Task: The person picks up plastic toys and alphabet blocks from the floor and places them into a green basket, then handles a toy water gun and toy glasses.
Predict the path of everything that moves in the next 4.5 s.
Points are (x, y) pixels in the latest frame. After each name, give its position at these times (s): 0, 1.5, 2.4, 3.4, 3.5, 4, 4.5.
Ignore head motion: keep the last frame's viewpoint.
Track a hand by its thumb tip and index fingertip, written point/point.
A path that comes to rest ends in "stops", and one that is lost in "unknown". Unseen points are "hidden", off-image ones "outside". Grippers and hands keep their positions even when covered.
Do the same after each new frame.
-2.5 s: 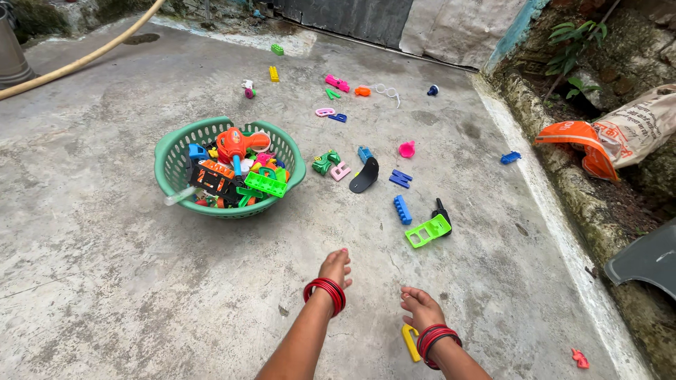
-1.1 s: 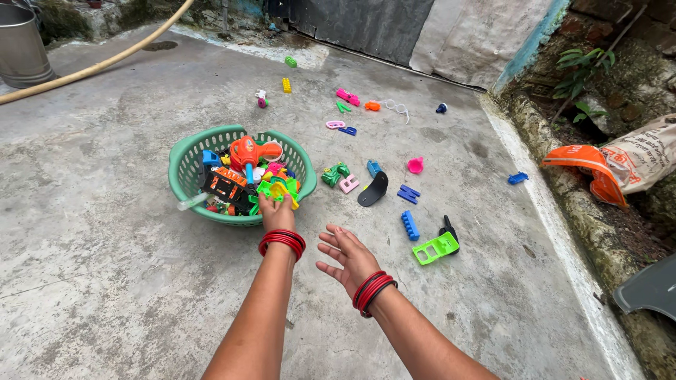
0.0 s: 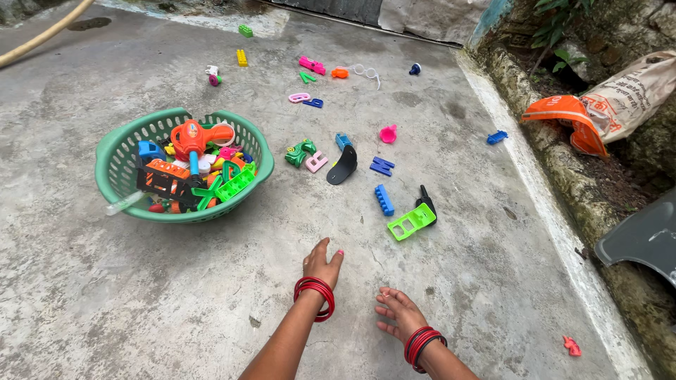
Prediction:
green plastic basket: (183, 166) (183, 166) (183, 166) (176, 186) (179, 197) (182, 200) (195, 200)
left hand: (340, 253)/(324, 239) (460, 303)/(444, 296) (233, 179)/(210, 165) (124, 226)/(91, 222) (114, 232)/(67, 214) (121, 239)/(89, 228) (140, 244)/(105, 238)
right hand: (386, 293)/(381, 291) (455, 318)/(456, 306) (284, 221)/(279, 192) (261, 219)/(282, 209) (246, 224)/(270, 208) (248, 230)/(274, 215) (260, 221)/(287, 200)

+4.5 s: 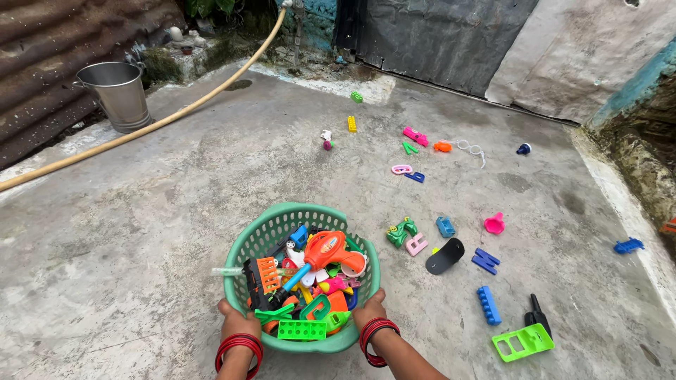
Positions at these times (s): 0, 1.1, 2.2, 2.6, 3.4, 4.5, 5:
green plastic basket: (302, 278) (339, 250) (338, 203) (338, 201) (314, 196) stops
green toy scooter: (401, 231) (401, 231) (401, 231) (401, 231) (401, 231) (397, 245) (405, 229)
left hand: (250, 314)/(224, 302) (295, 271)/(272, 267) (296, 214)/(285, 208) (296, 212)/(284, 205) (256, 195)/(246, 196) (395, 246)/(387, 244) (401, 227)/(394, 228)
right hand: (357, 309)/(384, 288) (383, 274)/(402, 250) (380, 230)/(402, 219) (382, 233)/(401, 222) (373, 227)/(371, 227) (392, 261)/(398, 244) (399, 240)/(402, 235)

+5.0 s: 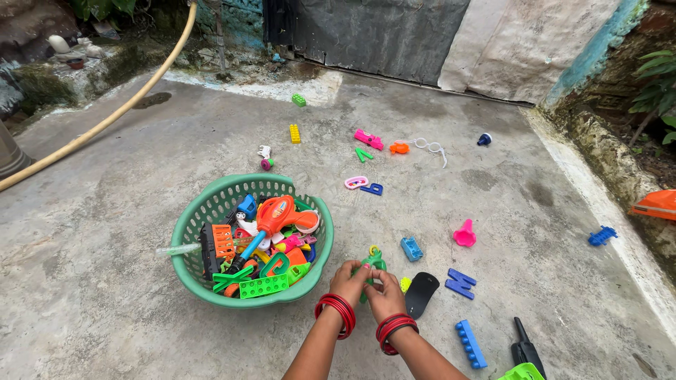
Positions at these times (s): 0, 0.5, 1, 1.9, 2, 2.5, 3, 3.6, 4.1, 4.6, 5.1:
green toy scooter: (371, 265) (287, 227) (288, 235) stops
pink letter R: (385, 284) (385, 284) (390, 311) (357, 266) (337, 253) (304, 256) (268, 259) stops
flat black oval plastic piece: (420, 294) (420, 294) (420, 294) (420, 294) (420, 294) (420, 294) (411, 300) (359, 241) (214, 221) stops
small neon yellow toy: (406, 284) (406, 284) (406, 284) (406, 284) (406, 284) (406, 284) (406, 284) (406, 284) (406, 284) (406, 284) (387, 306)
left hand: (365, 267)/(357, 266) (288, 236)/(273, 226) (377, 293)/(374, 295) (353, 274)/(349, 271) (338, 261)/(334, 258) (302, 253)/(288, 236) (385, 295)/(381, 292) (334, 241)/(334, 233) (245, 244)/(210, 236) (364, 277)/(363, 272) (382, 296)/(372, 294)
right hand: (365, 285)/(367, 276) (315, 295)/(313, 273) (391, 333)/(396, 305) (359, 287)/(360, 267) (343, 277)/(343, 256) (374, 294)/(371, 274) (418, 299)/(416, 279) (380, 261)/(383, 242) (339, 309)/(337, 290) (393, 315)/(398, 295) (387, 313)/(387, 294)

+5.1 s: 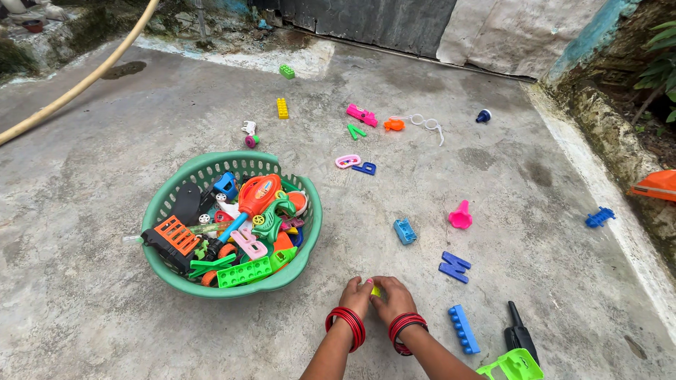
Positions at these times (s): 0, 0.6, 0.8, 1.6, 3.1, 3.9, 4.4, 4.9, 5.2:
small neon yellow toy: (375, 290) (339, 262) (294, 239) (274, 254) stops
long blue building block: (463, 328) (463, 328) (463, 328) (460, 320) (302, 245) stops
black toy walkie-talkie: (519, 334) (519, 334) (519, 334) (519, 334) (519, 334) (458, 305) (292, 210) (293, 226) (293, 226)
left hand: (370, 281)/(360, 278) (341, 261)/(341, 252) (289, 235)/(291, 225) (422, 301)/(417, 294) (447, 282)/(434, 261) (461, 305)/(447, 302) (276, 222)/(268, 213) (387, 247)/(375, 228) (432, 256)/(424, 254)
right hand: (374, 299)/(375, 280) (344, 269)/(347, 257) (313, 265)/(313, 242) (452, 326)/(472, 311) (493, 306)/(492, 294) (473, 301)/(467, 300) (337, 214)/(324, 211) (449, 278)/(436, 278) (490, 276)/(480, 278)

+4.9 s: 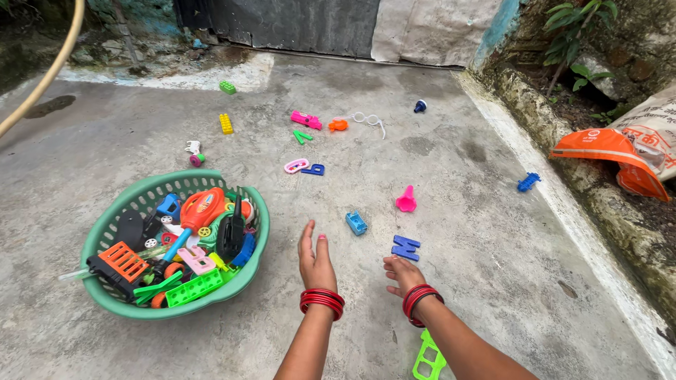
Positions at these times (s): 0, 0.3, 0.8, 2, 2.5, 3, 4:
blue letter M: (406, 248) (406, 248) (402, 246) (266, 210) (280, 248) stops
light blue toy car: (356, 223) (356, 223) (356, 223) (356, 223) (356, 223) (355, 218) (238, 217)
left hand: (321, 237)/(311, 221) (375, 240)/(371, 240) (401, 251)/(398, 255) (290, 234)/(287, 219) (347, 235)/(343, 233) (350, 220)/(351, 221) (251, 250)/(244, 227)
right hand: (393, 258)/(384, 260) (433, 250)/(427, 254) (414, 253)/(409, 257) (335, 234)/(320, 240) (382, 226)/(376, 225) (360, 222)/(361, 221) (257, 215)/(249, 211)

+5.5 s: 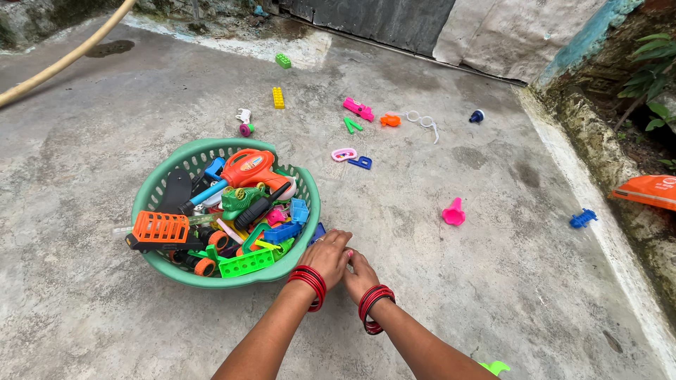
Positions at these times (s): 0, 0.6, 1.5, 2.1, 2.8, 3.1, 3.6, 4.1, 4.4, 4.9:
blue letter M: (318, 232) (328, 240) (345, 214) (233, 232) stops
lime green toy truck body: (494, 367) (494, 367) (494, 367) (494, 367) (479, 377) (458, 314) (306, 200) (259, 208) stops
left hand: (352, 250)/(352, 232) (332, 245)/(319, 231) (333, 195)/(337, 193) (378, 234)/(375, 223) (466, 333)/(463, 337) (440, 287)/(438, 286) (320, 194)/(309, 175) (324, 215)/(306, 186) (376, 243)/(363, 220) (413, 268)/(400, 256)
right hand: (343, 261)/(347, 250) (334, 266)/(348, 238) (359, 215)/(354, 207) (440, 274)/(429, 270) (482, 324)/(466, 331) (461, 276)/(444, 278) (379, 234)/(361, 232) (401, 276)/(387, 277) (427, 283)/(411, 285) (470, 285)/(455, 285)

